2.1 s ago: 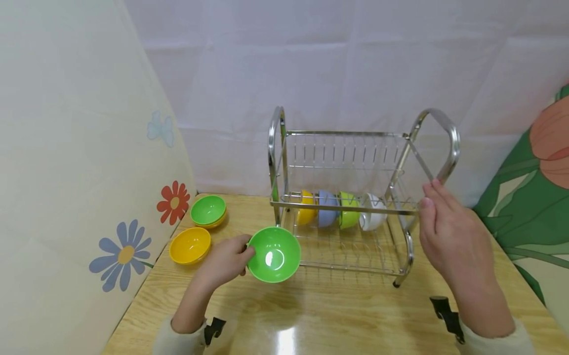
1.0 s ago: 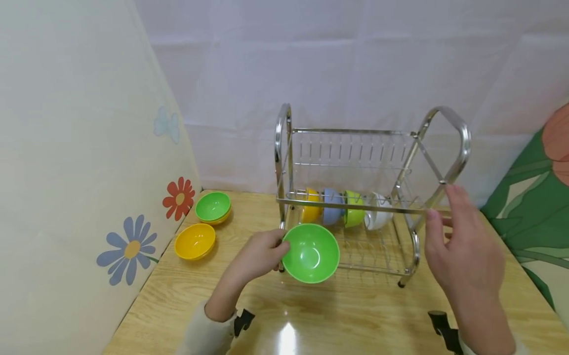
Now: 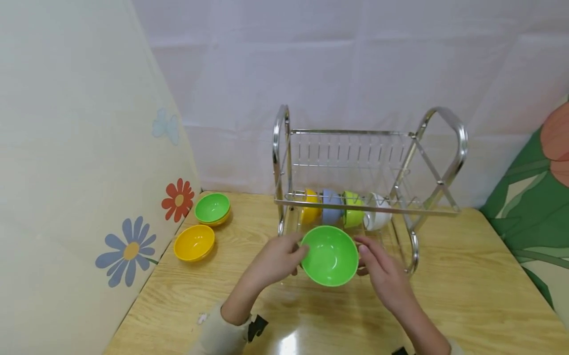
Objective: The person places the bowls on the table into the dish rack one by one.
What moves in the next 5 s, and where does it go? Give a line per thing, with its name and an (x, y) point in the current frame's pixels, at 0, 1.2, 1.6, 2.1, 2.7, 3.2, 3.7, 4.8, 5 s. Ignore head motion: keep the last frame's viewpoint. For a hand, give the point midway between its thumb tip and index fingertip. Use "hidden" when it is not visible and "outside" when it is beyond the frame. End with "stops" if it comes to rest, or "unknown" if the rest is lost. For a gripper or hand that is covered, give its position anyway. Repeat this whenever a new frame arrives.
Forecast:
green plastic bowl: (329, 256) (333, 258) (338, 254) (337, 246) (329, 241) (324, 241) (319, 240) (310, 243) (308, 243)
left hand: (311, 250) (322, 252) (305, 238) (274, 209) (290, 193) (296, 188) (294, 183) stops
right hand: (361, 245) (358, 245) (364, 239) (358, 231) (344, 227) (338, 227) (332, 227) unknown

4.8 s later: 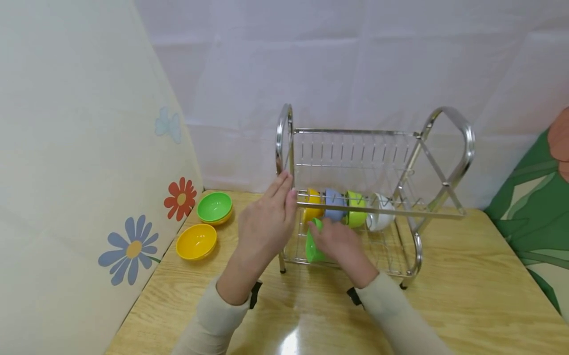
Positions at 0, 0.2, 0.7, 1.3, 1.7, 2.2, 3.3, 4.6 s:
left hand: (297, 182) (296, 183) (297, 182) (296, 182) (297, 182) (297, 183) (292, 184) (218, 205)

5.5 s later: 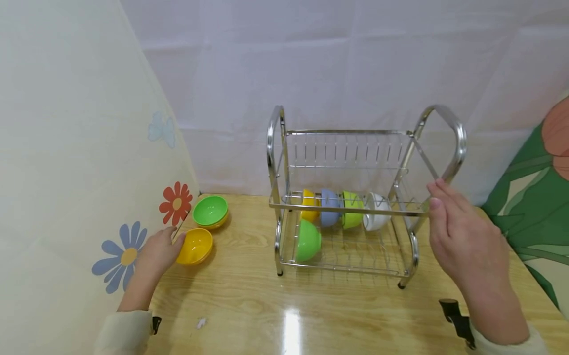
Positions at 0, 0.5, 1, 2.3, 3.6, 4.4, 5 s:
yellow plastic bowl: (194, 247) (194, 247) (192, 247) (187, 249) (202, 245) (216, 249) (227, 253)
left hand: (180, 234) (174, 244) (177, 246) (177, 253) (197, 244) (214, 243) (225, 244)

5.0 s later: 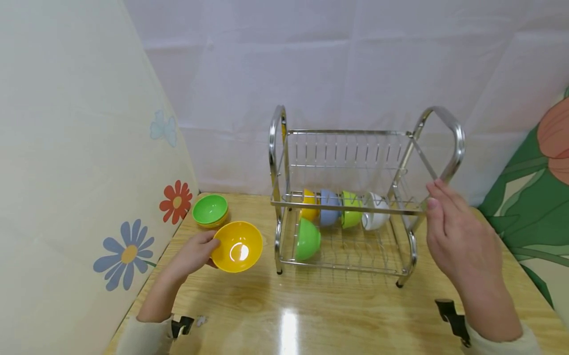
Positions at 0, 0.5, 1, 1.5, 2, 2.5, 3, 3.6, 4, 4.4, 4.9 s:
yellow plastic bowl: (236, 247) (247, 250) (258, 253) (272, 258) (282, 260) (287, 259) (303, 258) (315, 262) (318, 263) (322, 265) (325, 266)
left hand: (226, 242) (235, 244) (246, 245) (261, 249) (271, 250) (276, 250) (291, 248) (304, 250) (308, 253) (311, 257) (310, 259)
right hand: (439, 193) (438, 192) (439, 193) (438, 193) (438, 195) (434, 229) (365, 243) (342, 249) stops

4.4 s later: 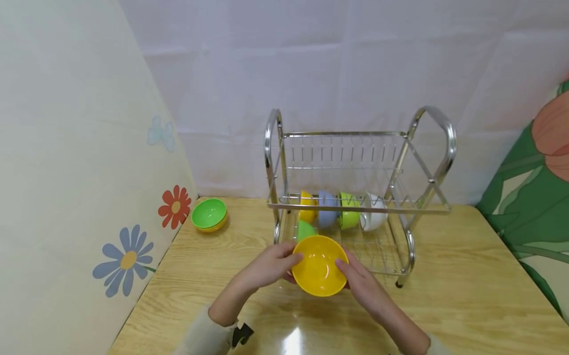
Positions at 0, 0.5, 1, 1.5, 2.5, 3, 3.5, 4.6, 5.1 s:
yellow plastic bowl: (320, 266) (323, 267) (334, 261) (341, 252) (342, 244) (339, 245) (336, 247) (325, 247) (325, 246)
left hand: (309, 258) (308, 261) (287, 240) (266, 210) (277, 190) (286, 184) stops
right hand: (341, 253) (343, 251) (353, 245) (357, 236) (355, 231) (349, 235) (344, 233) (331, 236) (329, 229)

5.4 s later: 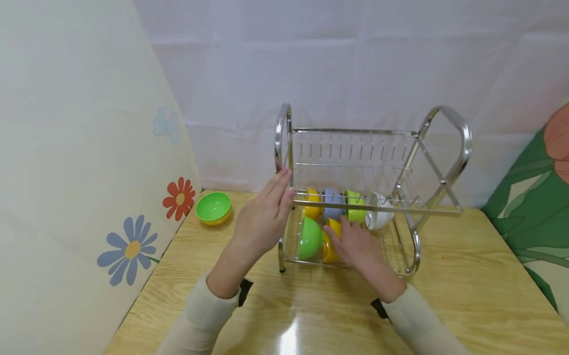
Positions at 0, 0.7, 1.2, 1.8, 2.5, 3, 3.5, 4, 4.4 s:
left hand: (295, 179) (295, 180) (285, 185) (261, 220) (232, 221) (212, 214) (203, 209) (200, 206) (198, 209)
right hand: (337, 222) (361, 227) (396, 238) (451, 200) (444, 190) stops

